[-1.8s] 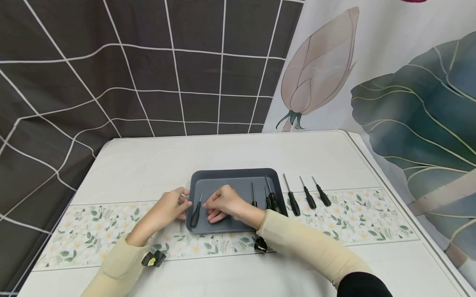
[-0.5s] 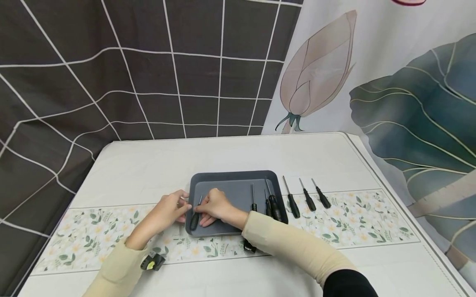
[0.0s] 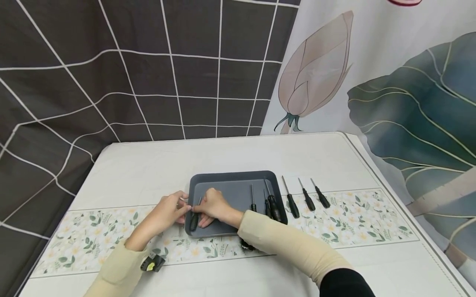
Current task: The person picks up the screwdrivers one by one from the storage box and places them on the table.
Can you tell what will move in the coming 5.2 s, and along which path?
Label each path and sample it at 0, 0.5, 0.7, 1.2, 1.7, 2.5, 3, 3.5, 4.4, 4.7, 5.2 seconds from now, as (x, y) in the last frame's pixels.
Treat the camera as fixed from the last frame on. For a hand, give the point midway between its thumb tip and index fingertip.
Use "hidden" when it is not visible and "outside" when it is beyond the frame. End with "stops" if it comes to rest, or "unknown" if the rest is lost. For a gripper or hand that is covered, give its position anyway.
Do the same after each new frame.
short black-handled screwdriver: (195, 217) (196, 217) (196, 217) (198, 218) (200, 218) (203, 215) (206, 211) (212, 209) (223, 209) (226, 209) (232, 208)
right hand: (196, 214) (196, 213) (196, 214) (197, 215) (199, 216) (203, 211) (206, 206) (211, 202) (222, 202) (225, 202) (231, 200)

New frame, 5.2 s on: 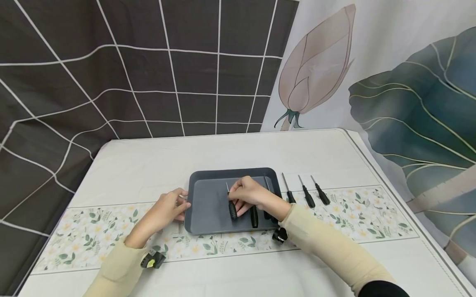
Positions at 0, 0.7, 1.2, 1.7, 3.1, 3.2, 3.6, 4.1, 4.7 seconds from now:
short black-handled screwdriver: (231, 205) (245, 203) (255, 199) (262, 198) (286, 196) (288, 196) (294, 196) (304, 192) (310, 189)
right hand: (231, 198) (245, 195) (254, 191) (262, 190) (288, 188) (289, 188) (297, 188) (305, 184) (312, 182)

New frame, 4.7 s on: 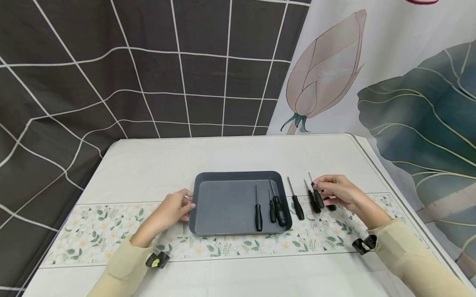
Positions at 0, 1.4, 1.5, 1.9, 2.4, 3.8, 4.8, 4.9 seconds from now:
short black-handled screwdriver: (316, 194) (335, 194) (337, 195) stops
right hand: (318, 186) (335, 185) (336, 186) (339, 186) (340, 187) (338, 189) stops

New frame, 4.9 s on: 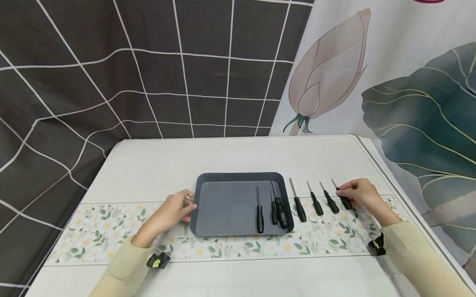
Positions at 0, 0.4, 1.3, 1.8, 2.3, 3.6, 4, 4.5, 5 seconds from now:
left hand: (197, 202) (198, 202) (200, 193) (221, 198) (235, 205) (255, 206) (260, 206) (264, 208) (267, 216)
right hand: (342, 193) (343, 185) (305, 190) (289, 193) stops

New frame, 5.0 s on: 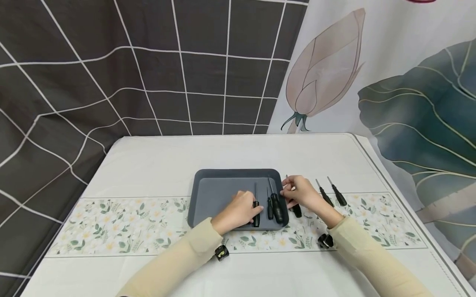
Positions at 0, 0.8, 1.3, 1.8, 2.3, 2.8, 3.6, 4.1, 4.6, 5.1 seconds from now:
long black-handled screwdriver: (257, 206) (256, 207) (254, 207) (253, 207) (253, 206) (255, 204) (255, 201) (253, 199) (250, 198) (245, 198)
left hand: (263, 211) (263, 211) (260, 213) (260, 211) (259, 206) (262, 204) (262, 201) (260, 199) (256, 198) (251, 198)

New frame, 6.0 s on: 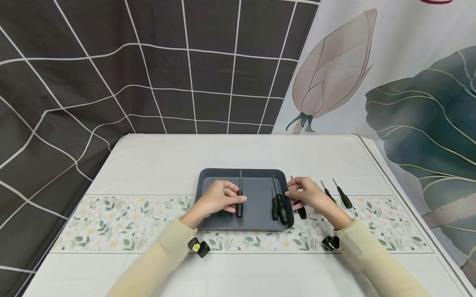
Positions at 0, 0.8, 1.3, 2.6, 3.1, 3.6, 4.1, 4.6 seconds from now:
long black-handled screwdriver: (240, 196) (232, 195) (225, 194) (203, 189) (192, 187) (187, 189) (183, 191) (180, 192)
left hand: (245, 196) (237, 195) (231, 193) (208, 187) (197, 186) (191, 188) (188, 190) (184, 191)

